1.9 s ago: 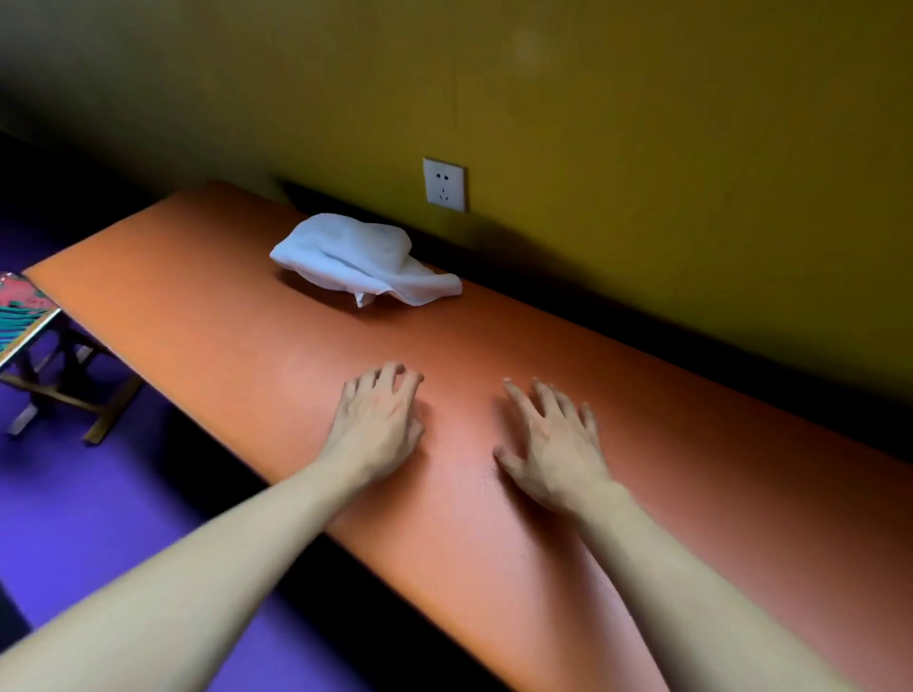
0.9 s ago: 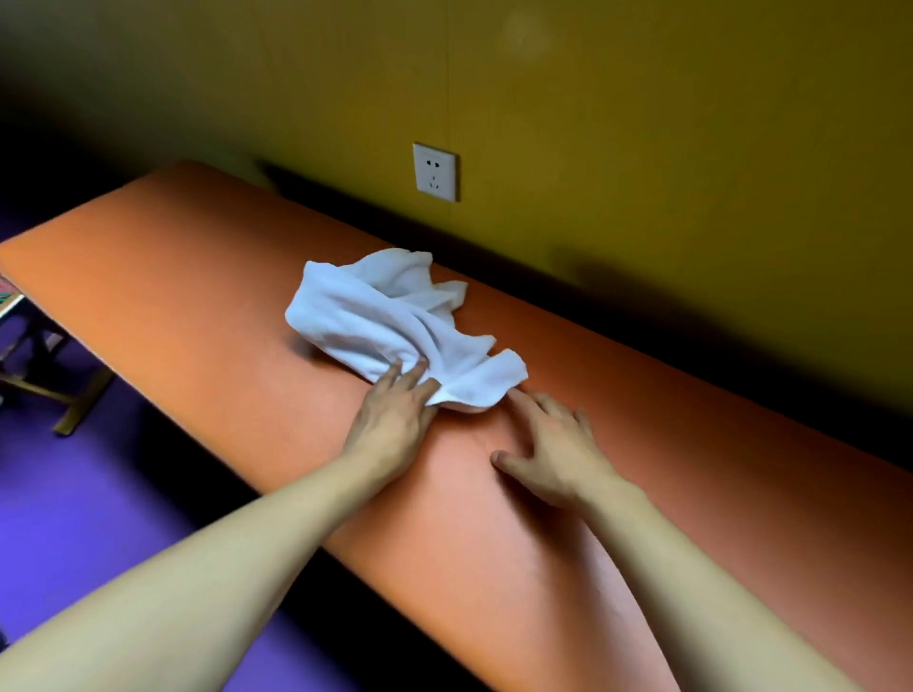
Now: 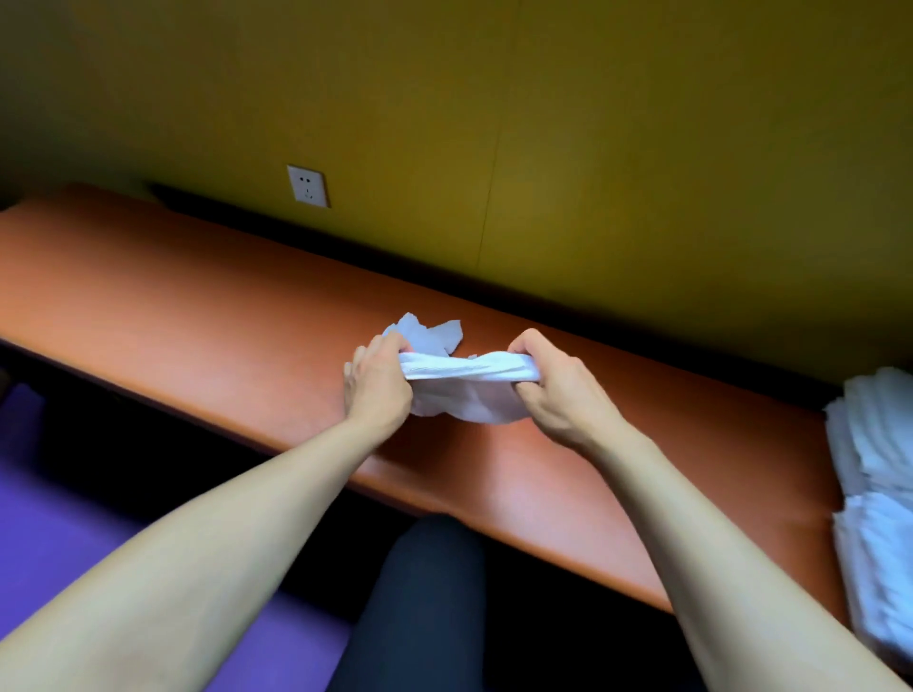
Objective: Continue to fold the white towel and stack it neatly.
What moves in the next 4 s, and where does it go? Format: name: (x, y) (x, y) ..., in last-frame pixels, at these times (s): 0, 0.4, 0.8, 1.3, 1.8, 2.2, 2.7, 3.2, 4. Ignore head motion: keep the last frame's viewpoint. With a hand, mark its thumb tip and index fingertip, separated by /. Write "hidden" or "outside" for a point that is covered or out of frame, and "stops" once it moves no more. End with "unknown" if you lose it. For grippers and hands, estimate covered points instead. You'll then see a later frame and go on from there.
white towel: (456, 378) (515, 387) (565, 490) (639, 525) (563, 431) (544, 425) (549, 437) (555, 442) (555, 442)
left hand: (388, 398)/(409, 361) (329, 344)/(356, 312) (241, 317)/(279, 282) (245, 208)/(274, 228) (377, 258)/(384, 282) (424, 274)/(426, 291) (463, 332)/(445, 302) (497, 361)/(488, 339) (548, 398)/(535, 374)
right hand: (523, 378)/(517, 366) (663, 332)/(671, 327) (881, 376)/(864, 362) outside (835, 377)/(822, 389) (757, 366)/(744, 374) (706, 394)/(721, 376) (691, 419)/(702, 402) (695, 422)/(711, 403)

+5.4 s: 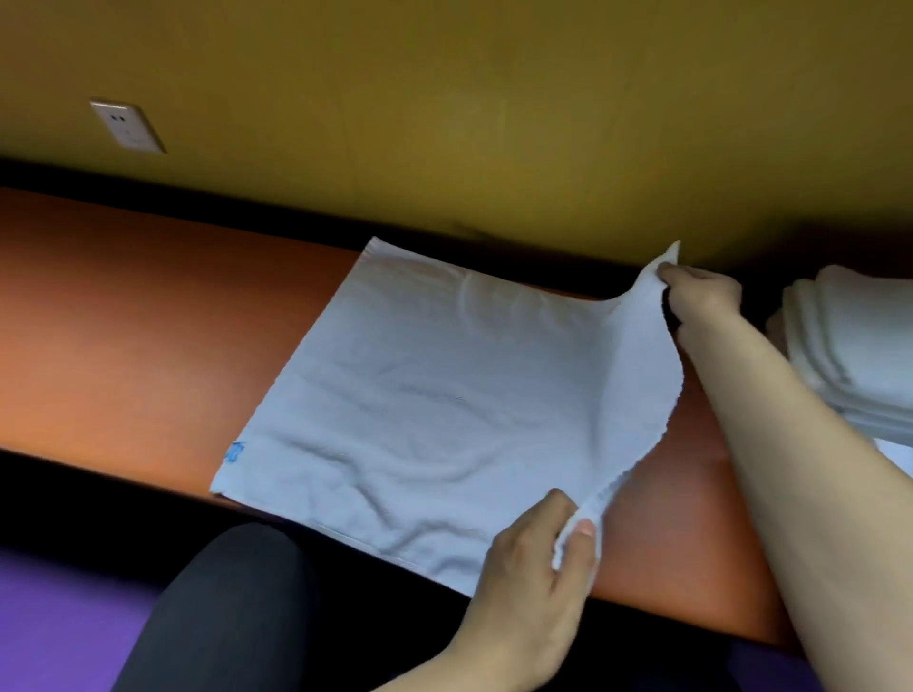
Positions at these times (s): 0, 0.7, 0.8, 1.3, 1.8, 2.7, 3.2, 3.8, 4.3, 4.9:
white towel: (456, 414) (358, 417) (354, 422) (390, 400) (381, 400) (370, 504) (402, 436) (409, 432) (401, 431) (345, 411)
left hand: (587, 519)/(571, 546) (221, 451)/(231, 474) (215, 451)/(217, 480) (243, 464)/(218, 466) (219, 482)/(212, 503) (206, 556)/(199, 572) (296, 339)/(278, 377) (390, 456)/(400, 408) (327, 468)/(339, 418) (255, 444)/(277, 428)
right hand: (653, 267)/(661, 267) (395, 213)/(394, 216) (382, 217)/(382, 223) (441, 471)/(429, 454) (431, 572)/(414, 526) (518, 533)/(502, 531) (508, 354)/(502, 369) (506, 438)/(528, 443) (485, 443)/(481, 440) (278, 449)/(299, 439)

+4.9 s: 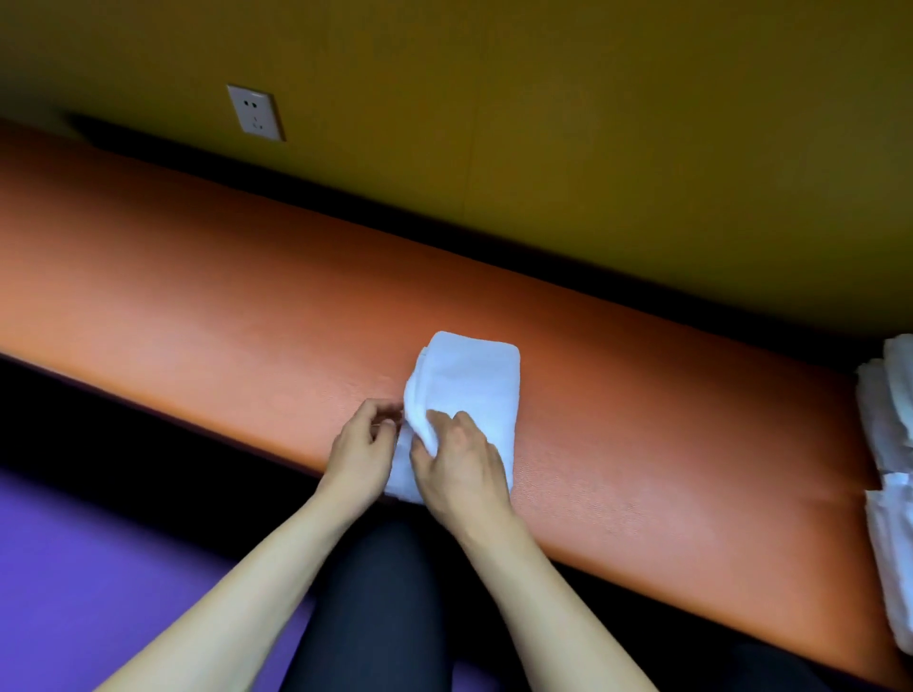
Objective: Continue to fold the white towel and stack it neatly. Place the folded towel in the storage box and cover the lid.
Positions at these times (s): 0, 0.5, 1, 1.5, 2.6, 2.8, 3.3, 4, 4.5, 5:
white towel: (464, 407) (460, 417) (473, 430) (475, 441) outside outside outside outside stops
stack of folded white towels with frayed top: (893, 549) (893, 549) (893, 549) (893, 549) (893, 549) (893, 549) (893, 549) outside (889, 615) outside
left hand: (385, 428)/(403, 415) (441, 468)/(406, 431) (410, 396)/(371, 387) (434, 446)/(423, 461) outside outside outside outside outside outside
right hand: (420, 435)/(432, 428) (494, 398)/(515, 371) (528, 462)/(596, 440) (544, 432)/(554, 440) outside outside outside outside outside outside

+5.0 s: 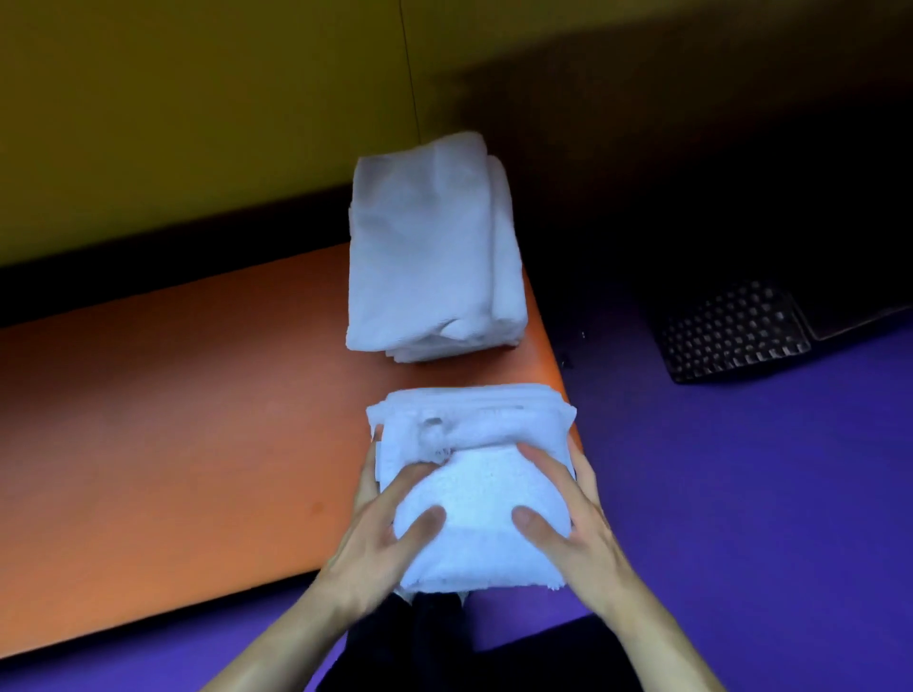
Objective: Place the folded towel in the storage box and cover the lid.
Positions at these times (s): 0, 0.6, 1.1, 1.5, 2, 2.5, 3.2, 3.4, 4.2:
stack of folded white towels with frayed top: (474, 488) (473, 491) (476, 499) (532, 495) (862, 381) outside outside outside (843, 254)
left hand: (444, 508)/(445, 463) (453, 515)/(441, 445) (449, 521)/(449, 454) (520, 515)/(524, 450) outside/(896, 308) outside outside outside (855, 256)/(831, 238)
right hand: (514, 514)/(522, 442) (510, 518)/(527, 443) (522, 523)/(539, 453) (617, 532)/(623, 450) outside outside outside outside (863, 234)/(838, 218)

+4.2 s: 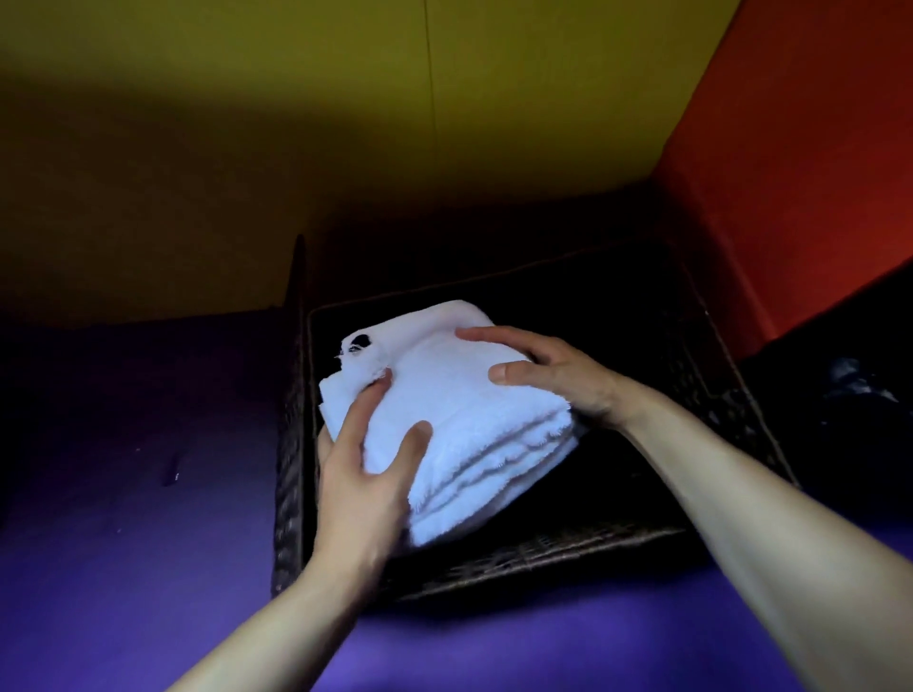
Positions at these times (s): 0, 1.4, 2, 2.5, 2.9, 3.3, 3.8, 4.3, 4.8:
stack of folded white towels with frayed top: (445, 414) (471, 454) (432, 468) (411, 440) stops
left hand: (428, 423)/(399, 373) (461, 391)/(440, 419) (417, 450)/(350, 450) (435, 457)/(431, 388) (345, 472)/(340, 373) unknown
right hand: (492, 376)/(463, 336) (477, 405)/(487, 433) (432, 415)/(447, 419) (463, 397)/(476, 349) (435, 367)/(433, 293) outside unknown

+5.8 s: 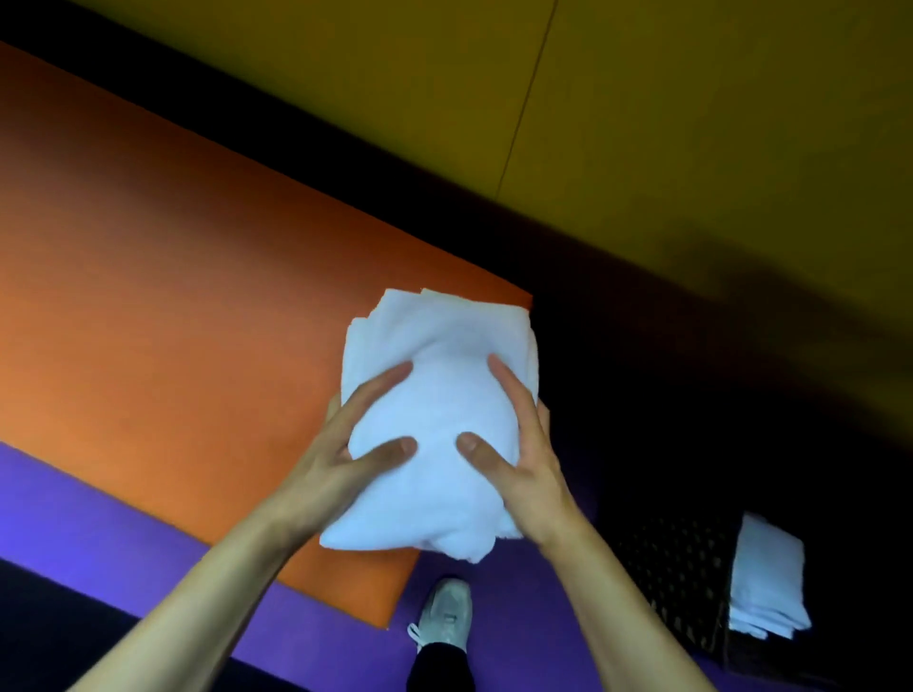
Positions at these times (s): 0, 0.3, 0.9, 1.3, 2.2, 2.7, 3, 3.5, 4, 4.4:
white towel: (439, 417) (469, 433) (895, 682) outside (893, 624) (842, 606) stops
stack of folded white towels: (439, 424) (463, 435) (861, 669) outside (885, 626) (830, 605) stops
dark wicker lid: (673, 571) (673, 571) (673, 571) (673, 571) (673, 571) (673, 571) (673, 571) (673, 571) (728, 548) (762, 557)
left hand: (414, 447)/(407, 368) (446, 464)/(440, 381) outside/(868, 612) outside (890, 633)/(897, 598) (774, 571)/(793, 542) (735, 568)/(759, 545) (778, 639)/(778, 601) (693, 595)/(710, 556) (680, 623)/(724, 591)
right hand: (462, 442)/(494, 365) (500, 450)/(525, 372) outside outside (904, 630)/outside (831, 595)/(847, 561) (779, 584)/(786, 545) (831, 656)/(819, 614) (790, 674)/(788, 649) (806, 668)/(786, 638)

